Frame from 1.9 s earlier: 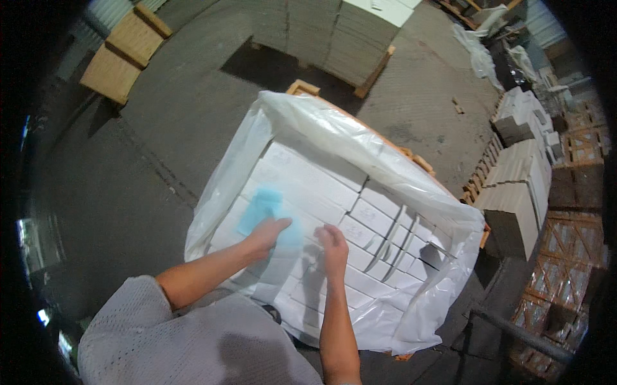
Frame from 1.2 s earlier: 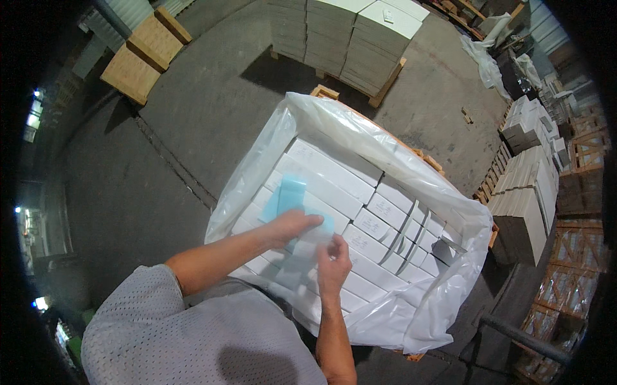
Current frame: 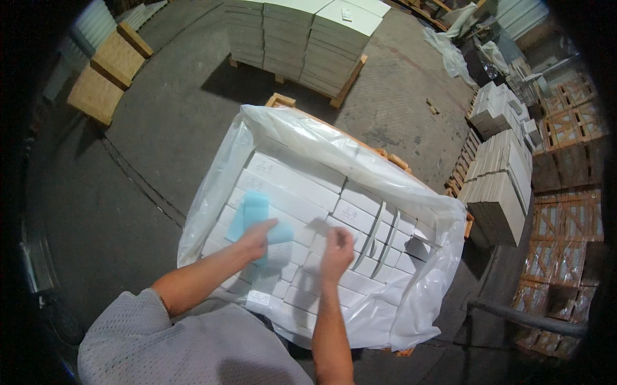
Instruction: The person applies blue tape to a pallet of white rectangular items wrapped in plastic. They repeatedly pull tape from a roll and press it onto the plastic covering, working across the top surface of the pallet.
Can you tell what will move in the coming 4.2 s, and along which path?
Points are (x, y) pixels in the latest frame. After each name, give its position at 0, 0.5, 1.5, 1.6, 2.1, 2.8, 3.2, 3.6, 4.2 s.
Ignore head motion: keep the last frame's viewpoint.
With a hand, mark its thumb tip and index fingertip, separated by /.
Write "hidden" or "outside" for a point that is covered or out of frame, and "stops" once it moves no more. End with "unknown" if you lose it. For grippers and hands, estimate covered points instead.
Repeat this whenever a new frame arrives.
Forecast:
blue label backing strip: (265, 226) (261, 230) (260, 228) (260, 228) (259, 231) (260, 227) (261, 221) (262, 217) (263, 212)
translucent plastic crate liner: (353, 159) (353, 159) (353, 159) (353, 159) (365, 137) (350, 136) (343, 158) stops
white printed label: (321, 228) (353, 188) stops
left hand: (275, 220)/(281, 223) (270, 237)/(273, 240) (271, 237)/(275, 242) (271, 237)/(274, 243) (268, 239)/(271, 245) (273, 228)/(278, 235) (267, 216)/(275, 220) (272, 217)/(278, 221) (277, 215)/(282, 220)
right hand: (333, 231)/(335, 229) (362, 199)/(369, 198) (374, 190)/(371, 191) (374, 186)/(371, 187) (388, 140)/(388, 139) (374, 154)/(379, 153) (291, 237)/(295, 224) (288, 242)/(291, 232) (295, 241)/(298, 237)

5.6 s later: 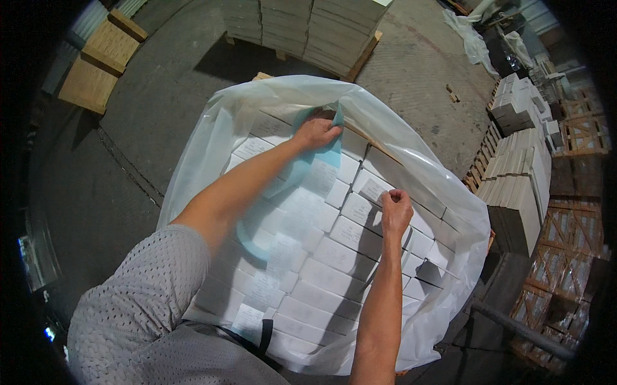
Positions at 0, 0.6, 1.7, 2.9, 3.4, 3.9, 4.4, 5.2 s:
blue label backing strip: (313, 166) (315, 165) (322, 171) (324, 165) (324, 163) (326, 161) (322, 155) (274, 281)
translucent plastic crate liner: (371, 116) (366, 109) (361, 138) (370, 122) (367, 120) (367, 119) (379, 137) (402, 169)
white printed label: hidden hidden (325, 195) (381, 183) (379, 167) (377, 165) (372, 178) (372, 178)
left hand: (341, 128)/(335, 132) (342, 130)/(335, 135) (337, 151)/(335, 165) (351, 130)/(342, 124) (348, 129)/(341, 121) (347, 129)/(339, 124) (341, 120)/(339, 120) (272, 298)/(277, 293)
right hand: (387, 194)/(391, 195) (386, 195)/(400, 193) (336, 196)/(347, 186) (391, 189)/(395, 189) (391, 170)/(398, 169) (380, 169)/(387, 163) (354, 240)/(359, 236) (352, 330)/(358, 333)

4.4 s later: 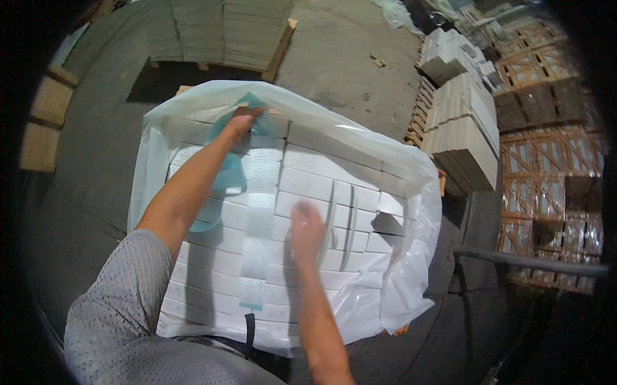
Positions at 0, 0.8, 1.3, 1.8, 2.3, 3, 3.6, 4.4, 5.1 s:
blue label backing strip: (253, 144) (236, 268) (250, 328) (306, 335) (306, 327) (304, 328) (294, 334) (276, 304) (278, 307)
translucent plastic crate liner: (307, 116) (324, 127) (323, 128) (328, 148) stops
white printed label: hidden hidden hidden hidden hidden outside outside (388, 377) (376, 361)
left hand: (261, 108)/(260, 109) (239, 284)/(243, 280) (261, 343)/(258, 331) (323, 344)/(318, 339) (329, 321)/(330, 321) (340, 335)/(334, 335) (334, 340)/(322, 338) (296, 313)/(291, 308) (296, 317)/(289, 311)
right hand: (297, 210)/(302, 205) (335, 302)/(341, 303) (349, 344)/(344, 344) (346, 360)/(346, 353) (340, 357)/(345, 345) (346, 352)/(352, 342) (341, 354)/(344, 345) (358, 322)/(360, 318) (348, 320)/(354, 315)

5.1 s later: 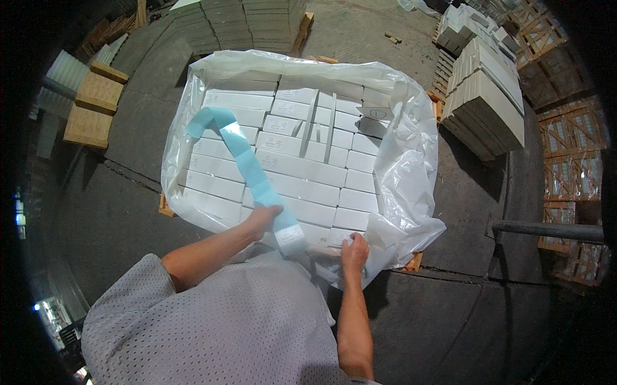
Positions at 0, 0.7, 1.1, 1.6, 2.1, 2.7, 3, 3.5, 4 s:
blue label backing strip: (267, 196) (270, 197) (278, 203) (276, 199) (270, 197) (271, 196) (270, 196) (283, 191) (286, 192)
white printed label: hidden hidden (307, 237) (309, 239) (347, 219) stops
left hand: (281, 208)/(280, 208) (288, 207)/(286, 209) (304, 207)/(302, 214) (305, 209)/(303, 215) (287, 201)/(287, 207) (291, 204)/(290, 209) (291, 205)/(292, 211) (306, 185)/(307, 190) (315, 194)/(320, 203)
right hand: (346, 241)/(353, 236) (368, 241)/(373, 242) (316, 237)/(322, 223) (319, 236)/(323, 231) (357, 223)/(362, 222) (351, 223)/(360, 216) (349, 218)/(353, 216) (322, 216)/(319, 212) (323, 221)/(326, 219)

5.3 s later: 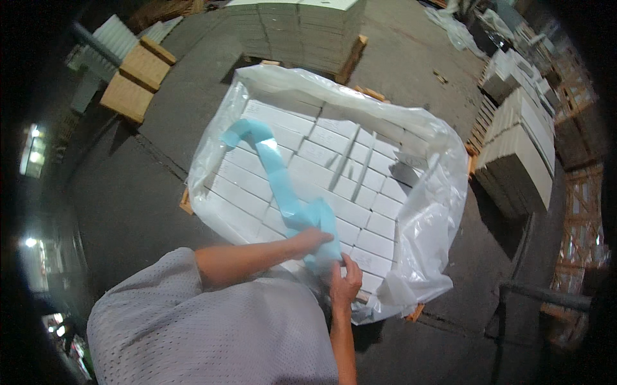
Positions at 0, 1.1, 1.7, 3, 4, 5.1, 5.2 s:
blue label backing strip: (307, 218) (298, 210) (299, 210) (315, 208) (303, 201) stops
white printed label: (326, 269) (370, 243) (368, 243) (373, 238) stops
white printed label: hidden (320, 266) (321, 267) (336, 255) (372, 234) (375, 226) (377, 225)
left hand: (331, 236)/(331, 242) (310, 223)/(310, 228) (313, 225)/(313, 231) (338, 233)/(337, 237) (314, 215)/(315, 223) (324, 222)/(323, 227) (327, 219)/(327, 225)
right hand: (337, 263)/(344, 254) (375, 248)/(382, 247) (374, 246)/(386, 244) (346, 248)/(354, 238) (378, 236)/(382, 236) (381, 223)/(380, 222) (385, 223)/(386, 222)

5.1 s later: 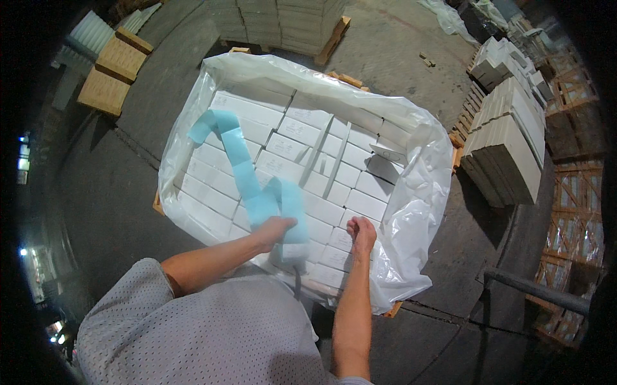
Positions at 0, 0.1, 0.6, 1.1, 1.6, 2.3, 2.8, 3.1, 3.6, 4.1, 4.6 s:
blue label backing strip: (276, 200) (277, 199) (284, 196) (283, 199) (283, 200) (273, 193) (273, 194) (274, 192) (279, 187) stops
white printed label: (295, 251) (297, 251) (309, 241) (306, 250) (301, 245) (361, 203) stops
left hand: (295, 220)/(295, 225) (298, 218)/(299, 223) (308, 203)/(311, 211) (312, 223)/(314, 226) (309, 222)/(309, 224) (291, 211)/(290, 216) (294, 214)/(292, 220) (296, 214)/(296, 218) (302, 193)/(306, 200) (312, 217)/(314, 219) (313, 213)/(313, 218)
right hand: (357, 218)/(356, 217) (361, 219)/(362, 217) (315, 243)/(321, 237) (318, 240)/(326, 230) (314, 240)/(319, 232) (369, 209)/(375, 208) (368, 208)/(380, 206) (372, 203)/(372, 201) (314, 237)/(316, 233) (323, 234)/(332, 223) (320, 230)/(323, 222)

